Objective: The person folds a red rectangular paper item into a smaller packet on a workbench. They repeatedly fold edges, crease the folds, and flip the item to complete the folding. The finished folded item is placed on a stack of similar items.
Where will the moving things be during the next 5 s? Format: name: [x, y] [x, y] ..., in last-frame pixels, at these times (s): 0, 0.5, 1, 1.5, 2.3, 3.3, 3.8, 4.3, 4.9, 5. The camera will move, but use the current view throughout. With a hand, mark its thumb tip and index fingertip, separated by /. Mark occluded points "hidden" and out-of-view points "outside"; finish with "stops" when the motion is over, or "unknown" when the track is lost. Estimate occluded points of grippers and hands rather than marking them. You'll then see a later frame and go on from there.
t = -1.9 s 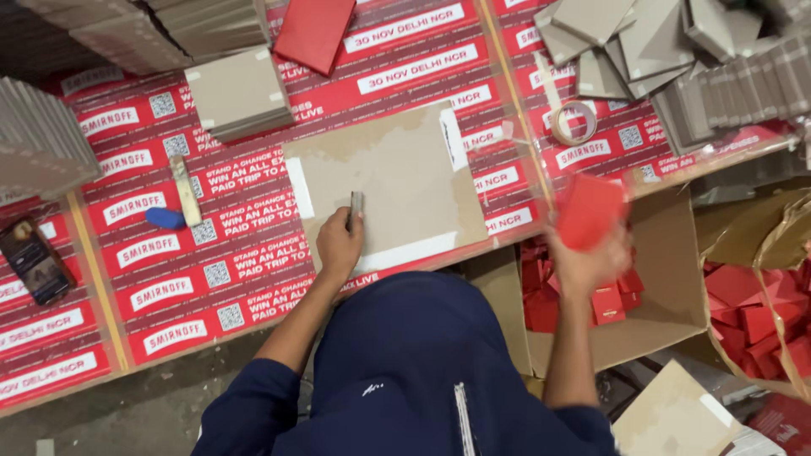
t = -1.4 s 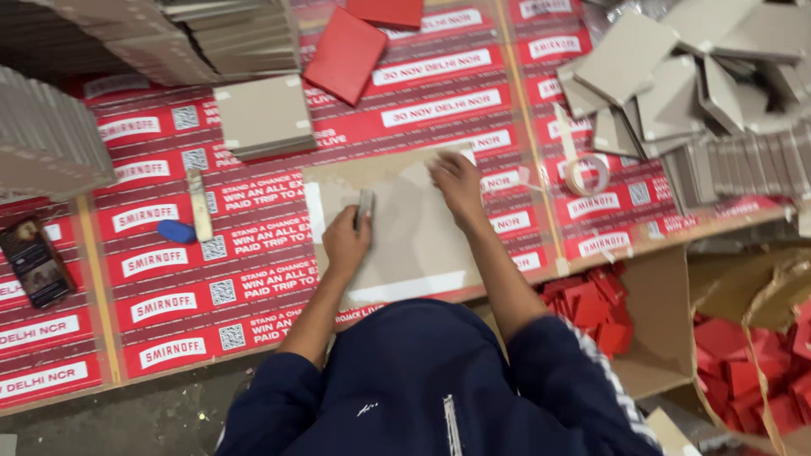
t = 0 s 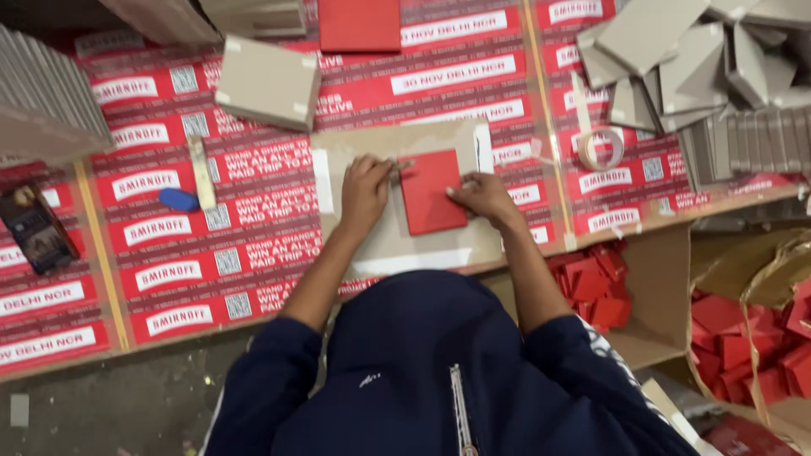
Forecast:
red paper packet with gold lettering: [432, 191] [429, 195] [426, 199] [418, 194] [417, 184] stops
small knife with cream handle: [390, 166] [392, 246] [394, 141] [393, 227] [382, 208] [337, 219] [373, 208] [382, 222] [369, 175] [394, 162]
left hand: [387, 177]/[390, 165] [395, 252]/[412, 247] [399, 141]/[409, 132] [390, 233]/[403, 224] [397, 227]/[400, 214] [346, 229]/[352, 211] [376, 209]/[386, 198] [388, 232]/[395, 219] [387, 185]/[380, 177] [410, 164]/[399, 159]
right hand: [449, 193]/[458, 185] [439, 194]/[450, 197] [438, 197]/[446, 197] [434, 192]/[427, 184] [429, 186]/[429, 179] [421, 238]/[419, 218] [418, 236]/[420, 220] stops

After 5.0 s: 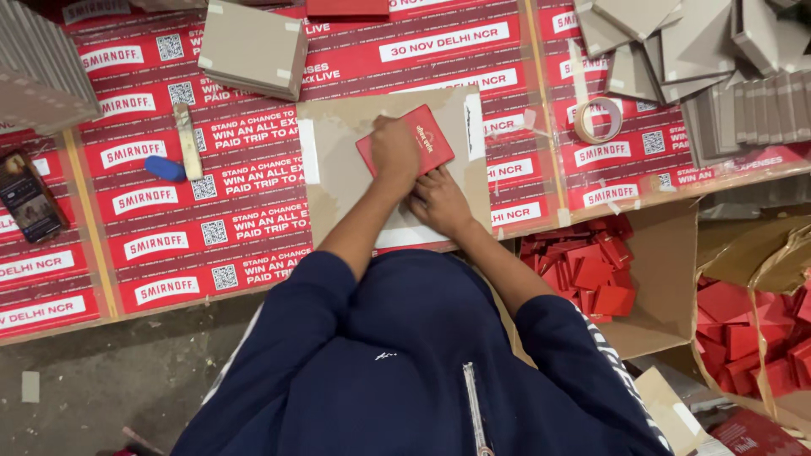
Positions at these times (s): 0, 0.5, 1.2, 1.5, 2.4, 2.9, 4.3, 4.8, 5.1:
red paper packet with gold lettering: [408, 144] [401, 148] [400, 147] [402, 154] [412, 139] [403, 170] [397, 156] [405, 162] [395, 163]
small knife with cream handle: [384, 123] [437, 112] [413, 150] [363, 179] [334, 130] [385, 103] [353, 183] [383, 164] [434, 136]
left hand: [400, 125]/[390, 120] [442, 129]/[446, 114] [425, 161]/[438, 149] [369, 186]/[387, 181] [339, 150]/[342, 125] [407, 113]/[420, 111] [356, 202]/[360, 175] [382, 175]/[385, 159] [436, 147]/[434, 137]
right hand: [408, 200]/[408, 188] [407, 203]/[409, 191] [403, 203]/[402, 186] [406, 205]/[404, 188] [428, 174]/[420, 162] [419, 158]/[417, 167] [415, 152]/[411, 161] [417, 157]/[409, 163] [465, 152]/[418, 148]

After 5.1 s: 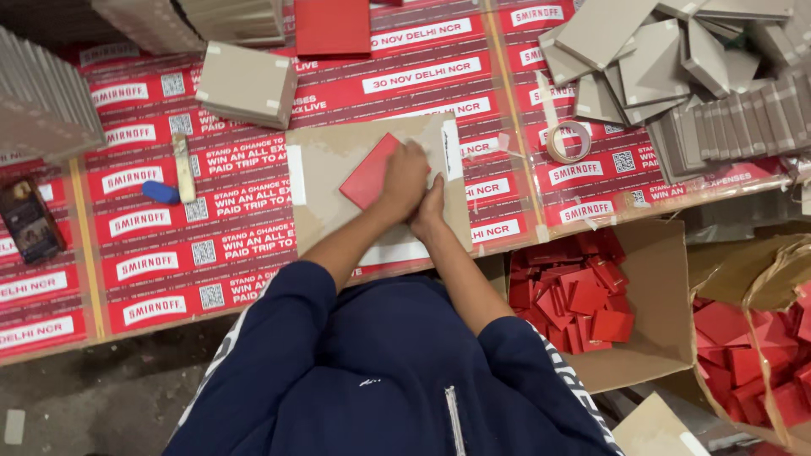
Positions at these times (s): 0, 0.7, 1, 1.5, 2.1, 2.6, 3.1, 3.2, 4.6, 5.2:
red paper packet with gold lettering: [380, 175] [379, 185] [383, 181] [410, 160] [362, 191] [355, 195] [361, 198] [362, 195] [399, 161] [385, 151]
small knife with cream handle: [416, 148] [391, 157] [386, 187] [323, 226] [394, 168] [377, 195] [309, 239] [303, 221] [380, 120] [379, 142]
left hand: [418, 158]/[415, 150] [421, 168]/[425, 162] [395, 202]/[405, 196] [326, 237]/[340, 227] [410, 195]/[418, 190] [388, 215]/[398, 204] [317, 249]/[333, 238] [306, 237]/[319, 221] [373, 148]/[374, 109] [375, 158]/[384, 131]
right hand: [445, 162]/[402, 161] [457, 170]/[396, 177] [463, 177]/[394, 181] [451, 176]/[423, 167] [376, 255]/[376, 217] [376, 254]/[371, 228] [378, 251]/[373, 223] [377, 249]/[374, 221] [400, 179]/[403, 190] [396, 177]/[397, 182]

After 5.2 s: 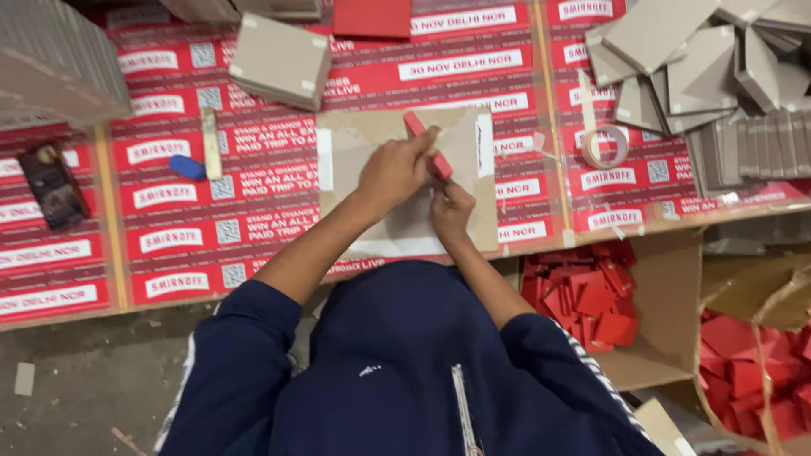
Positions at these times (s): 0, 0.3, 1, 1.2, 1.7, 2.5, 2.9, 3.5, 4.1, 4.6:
red paper packet with gold lettering: [427, 144] [438, 151] [448, 138] [443, 143] [437, 141] [402, 156] [418, 147] [414, 142] [416, 145] [410, 149]
small knife with cream handle: [426, 137] [372, 99] [450, 129] [466, 207] [427, 94] [422, 176] [396, 127] [444, 158] [358, 103] [431, 158]
left hand: [420, 152]/[432, 125] [370, 106]/[367, 100] [433, 149]/[458, 128] [436, 211]/[468, 198] [413, 106]/[428, 80] [425, 182]/[431, 159] [393, 140]/[399, 109] [427, 182]/[450, 146] [369, 101]/[376, 103] [428, 178]/[436, 145]
right hand: [436, 172]/[436, 178] [452, 161]/[448, 169] [458, 160]/[449, 155] [453, 158]/[449, 156] [454, 156]/[446, 150] [424, 200]/[431, 174] [431, 173]/[437, 155] [433, 174]/[438, 158] [426, 171]/[431, 156] [421, 177]/[420, 161]

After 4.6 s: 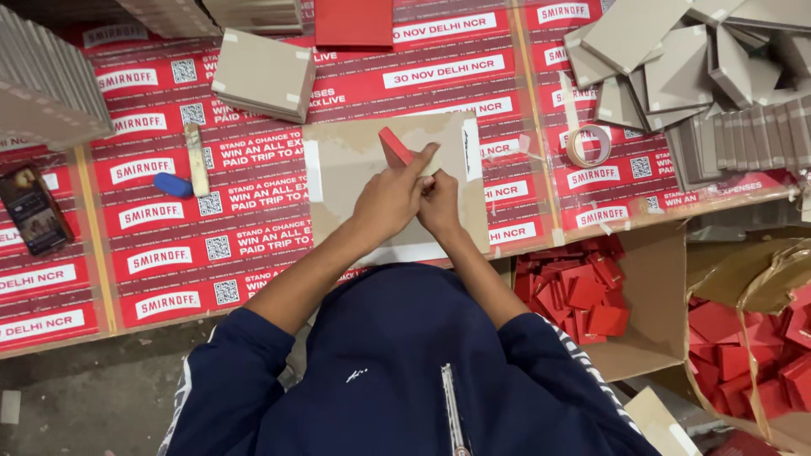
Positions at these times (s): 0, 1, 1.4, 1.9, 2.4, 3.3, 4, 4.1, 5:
red paper packet with gold lettering: [403, 155] [420, 160] [400, 187] [433, 191] [661, 272] hidden hidden hidden hidden
red paper packet with gold lettering: [354, 22] [354, 22] [354, 22] [354, 22] [354, 22] [343, 17] [395, 209] [393, 221] [395, 209]
small knife with cream handle: [426, 162] [381, 135] [433, 191] [295, 159] [308, 149] [315, 137] [356, 180] [360, 187] [356, 211]
left hand: [423, 182]/[429, 150] [388, 149]/[366, 115] [423, 208]/[433, 174] [298, 158]/[287, 140] [322, 171]/[315, 142] [313, 156]/[304, 130] [354, 197]/[345, 171] [360, 202]/[351, 177] [360, 217]/[378, 210]
right hand: [415, 181]/[414, 165] [412, 175]/[415, 150] [433, 212]/[429, 187] [450, 202]/[464, 184] [569, 249]/[590, 256] [347, 43]/outside [410, 210]/[418, 183] [394, 217]/[403, 196] [406, 199]/[412, 200]

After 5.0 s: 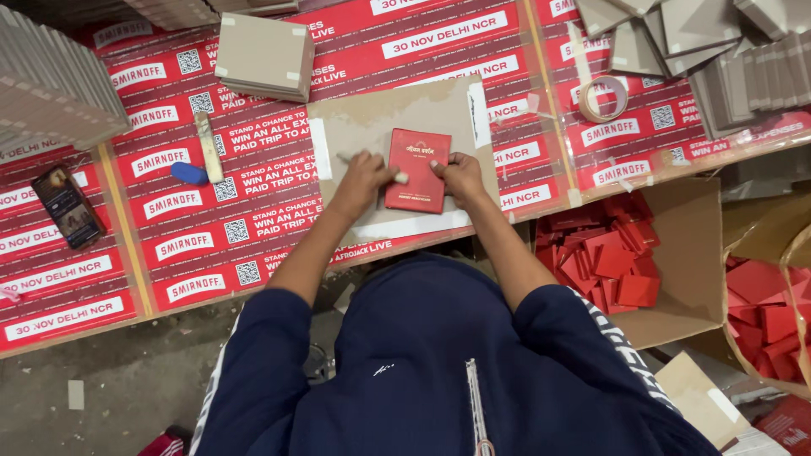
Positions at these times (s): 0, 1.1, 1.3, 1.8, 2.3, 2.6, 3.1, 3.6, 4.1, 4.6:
red paper packet with gold lettering: [417, 170] [412, 143] [408, 146] [405, 147] [405, 154] [405, 149] [415, 138] [409, 155] [402, 160] [397, 152]
small knife with cream handle: [380, 170] [367, 155] [345, 137] [461, 141] [416, 133] [398, 187] [353, 118] [418, 171] [358, 127] [450, 201]
left hand: [385, 175]/[401, 168] [360, 170]/[363, 147] [345, 147]/[343, 125] [459, 162]/[469, 142] [442, 137]/[454, 130] [401, 195]/[418, 193] [359, 128]/[356, 102] [415, 190]/[423, 156] [365, 143]/[362, 116] [440, 220]/[449, 193]
right hand: [427, 156]/[432, 157] [423, 142]/[429, 142] [421, 142]/[427, 141] [430, 148]/[428, 139] [481, 129]/[424, 144] [480, 128]/[421, 144] [425, 166]/[430, 151] [428, 177]/[425, 177] [417, 175]/[421, 179] [418, 168]/[426, 183]

